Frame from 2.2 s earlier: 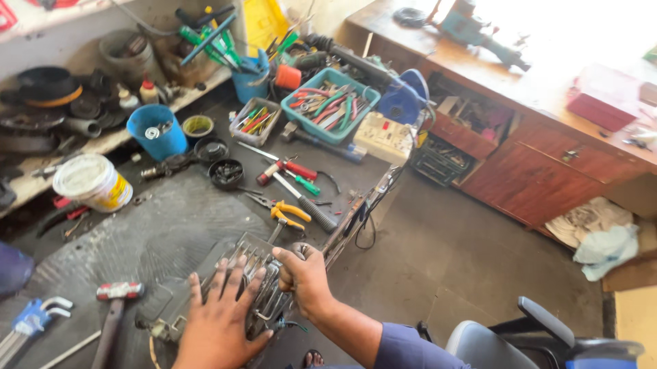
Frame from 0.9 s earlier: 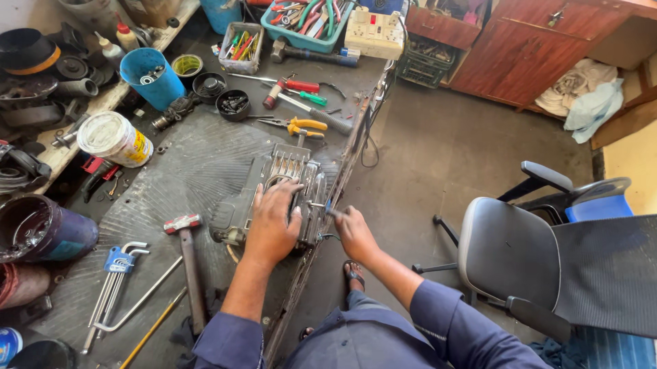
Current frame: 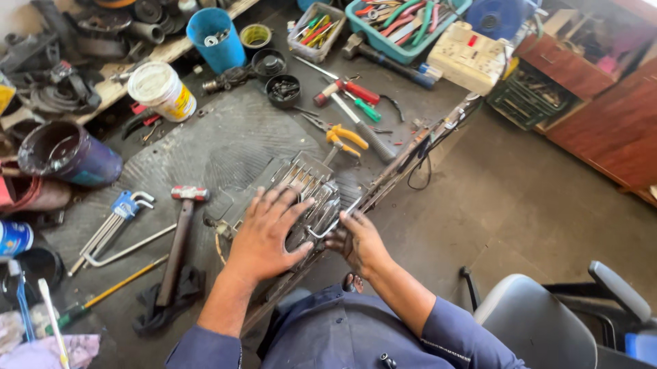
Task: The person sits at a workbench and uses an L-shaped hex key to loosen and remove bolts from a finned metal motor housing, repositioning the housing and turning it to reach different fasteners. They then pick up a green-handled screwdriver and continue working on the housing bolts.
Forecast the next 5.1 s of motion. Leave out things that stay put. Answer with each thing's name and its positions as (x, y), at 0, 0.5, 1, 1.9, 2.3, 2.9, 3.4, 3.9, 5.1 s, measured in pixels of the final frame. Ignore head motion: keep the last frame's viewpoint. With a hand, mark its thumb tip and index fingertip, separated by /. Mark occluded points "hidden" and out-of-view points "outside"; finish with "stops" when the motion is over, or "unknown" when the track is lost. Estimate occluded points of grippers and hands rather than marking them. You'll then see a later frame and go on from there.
L-shaped hex key: (339, 220) (327, 246) (332, 254) (345, 257) (344, 262) (353, 257) stops
left hand: (308, 246)/(309, 200) (292, 245)/(284, 212) (337, 250)/(347, 249) (332, 248)/(342, 251) (339, 254)/(343, 251) (336, 254)/(345, 247) (345, 258)/(346, 259) (345, 255)/(346, 253) (338, 255)/(346, 248)
right hand: (343, 211)/(336, 211) (311, 243)/(311, 235) (360, 267)/(355, 274) (370, 277)/(358, 261) (369, 282)/(365, 263) (360, 260)/(358, 271) (360, 271)/(356, 275) (360, 278)/(359, 272) (359, 265)/(355, 272)

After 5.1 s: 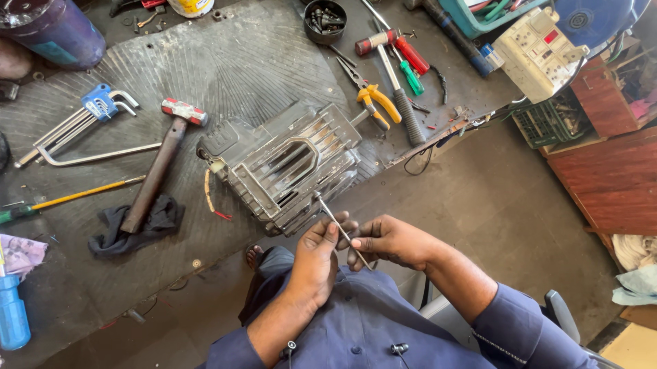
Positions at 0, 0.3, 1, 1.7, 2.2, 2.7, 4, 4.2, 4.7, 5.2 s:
L-shaped hex key: (346, 236) (346, 236) (357, 228) (392, 192) (401, 196) (414, 158) (396, 154) (397, 151) (402, 155) (395, 163)
small dark bolt: (317, 196) (318, 195) hidden hidden (334, 68) (334, 68) (334, 68) (334, 68) (306, 83) hidden
left hand: (335, 226)/(344, 220) (338, 225)/(338, 224) (323, 209)/(316, 198) (335, 72)/(326, 67) unknown
right hand: (354, 243)/(347, 248) (348, 251)/(345, 244) (362, 240)/(363, 238) (389, 203)/(389, 195) (400, 200)/(402, 198) (402, 156)/(434, 130) (396, 152)/(431, 121) (397, 150)/(431, 119) (407, 146)/(440, 123) (468, 126)/(432, 144)

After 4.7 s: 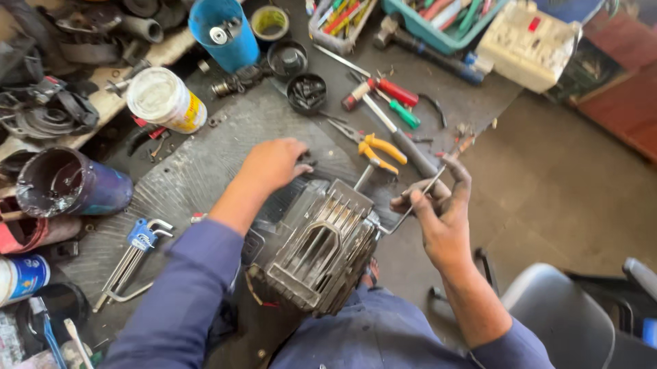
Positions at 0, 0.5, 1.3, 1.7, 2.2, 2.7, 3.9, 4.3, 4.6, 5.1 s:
L-shaped hex key: (416, 202) (412, 214) (369, 273) (365, 279) (377, 237) (353, 297) (400, 257) (398, 255) (403, 256) (408, 260)
left hand: (307, 166)/(304, 154) (330, 123)/(326, 106) (366, 250)/(382, 209) (358, 247)/(374, 199) (350, 240)/(371, 200) (327, 289)/(333, 271) (390, 251)/(398, 250) (394, 247)/(396, 245) (391, 250)/(399, 238) (396, 252)/(403, 240)
right hand: (418, 193)/(443, 161) (472, 161)/(442, 187) (382, 276)/(384, 263) (383, 261)/(375, 254) (385, 265)/(369, 261) (383, 271)/(374, 266) (426, 283)/(417, 269) (439, 279)/(421, 269) (428, 267)/(417, 274) (427, 264)/(418, 273)

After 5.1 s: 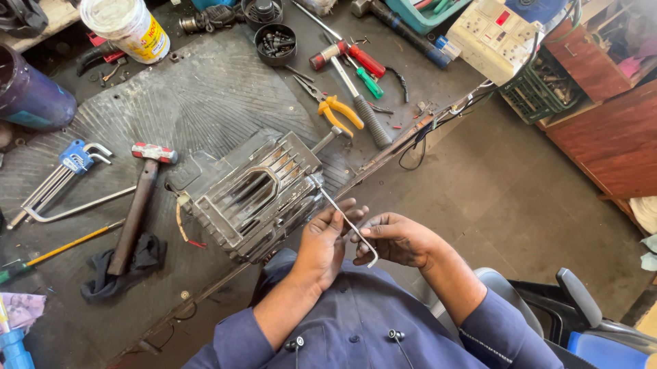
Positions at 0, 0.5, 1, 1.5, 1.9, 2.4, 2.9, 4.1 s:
L-shaped hex key: (350, 223) (349, 224) (350, 222) (351, 223) (351, 225) (350, 223) (347, 229) (384, 215)
left hand: (339, 213)/(349, 205) (338, 214)/(347, 209) (336, 214)/(347, 209) (334, 213)/(342, 208) (334, 214)/(342, 209) (336, 211)/(339, 208) (332, 209)/(338, 206) (325, 153)/(325, 156)
right hand: (368, 228)/(358, 237) (363, 229)/(355, 239) (361, 226)/(354, 237) (357, 228)/(351, 237) (358, 223)/(353, 232) (352, 228)/(347, 234) (347, 231)/(346, 235) (387, 221)/(383, 225)

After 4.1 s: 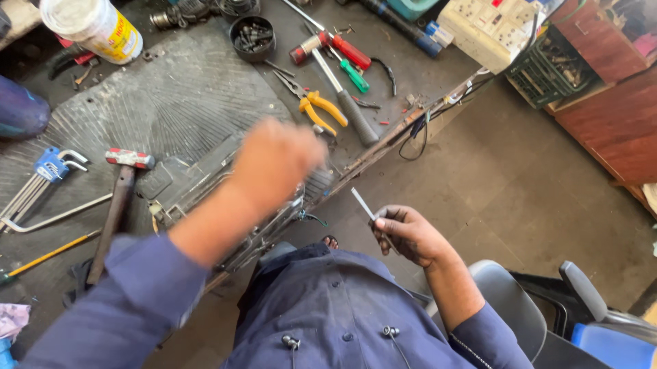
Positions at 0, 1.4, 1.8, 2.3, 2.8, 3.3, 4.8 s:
finned metal motor housing: (236, 200) (236, 200) (236, 200) (235, 202) (224, 185) stops
L-shaped hex key: (372, 216) (25, 262) (18, 265) stops
green-handled screwdriver with yellow shaft: (41, 259) (41, 259) (50, 256) outside outside (80, 277) (151, 252)
left hand: (305, 154)/(306, 156) (24, 277)/(25, 263) (22, 280)/(10, 268) outside outside (61, 343)/(120, 270) (130, 350)/(166, 349)
right hand: (376, 221)/(373, 225) (279, 213)/(278, 187) (307, 213)/(309, 188) (279, 246)/(303, 192) (271, 230)/(271, 181) (281, 218)/(265, 201) (279, 219)/(274, 183)

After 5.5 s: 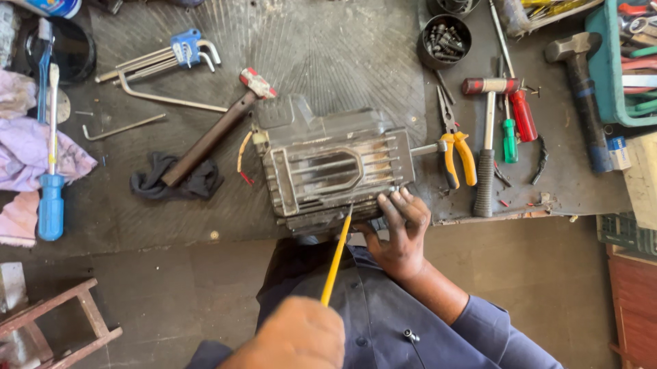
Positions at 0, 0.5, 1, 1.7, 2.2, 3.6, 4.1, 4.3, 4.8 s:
finned metal motor housing: (334, 172) (335, 166) (334, 167) (333, 167) (326, 175) (330, 163) (292, 163) stops
green-handled screwdriver with yellow shaft: (328, 287) (228, 280) (217, 270) (288, 275) (286, 301) (257, 245) (299, 235) (290, 248) (273, 244)
large blue-handled screwdriver: (52, 164) (52, 164) (52, 164) (52, 164) (52, 164) (52, 164) (52, 164) (52, 164) (88, 164)
left hand: outside/(303, 367) (127, 359)/(165, 355) (99, 315)/(139, 311) (305, 318)/(295, 315) outside (253, 299)/(263, 296) (208, 258)/(161, 191) (130, 207)/(101, 164) (95, 215)/(73, 217)
right hand: (360, 222)/(381, 199) (359, 217)/(381, 193) (357, 218)/(380, 193) (358, 220)/(378, 193) (363, 218)/(379, 198) (342, 223)/(402, 180) (266, 271)/(344, 208) (278, 267)/(298, 208) (301, 304)/(297, 244)

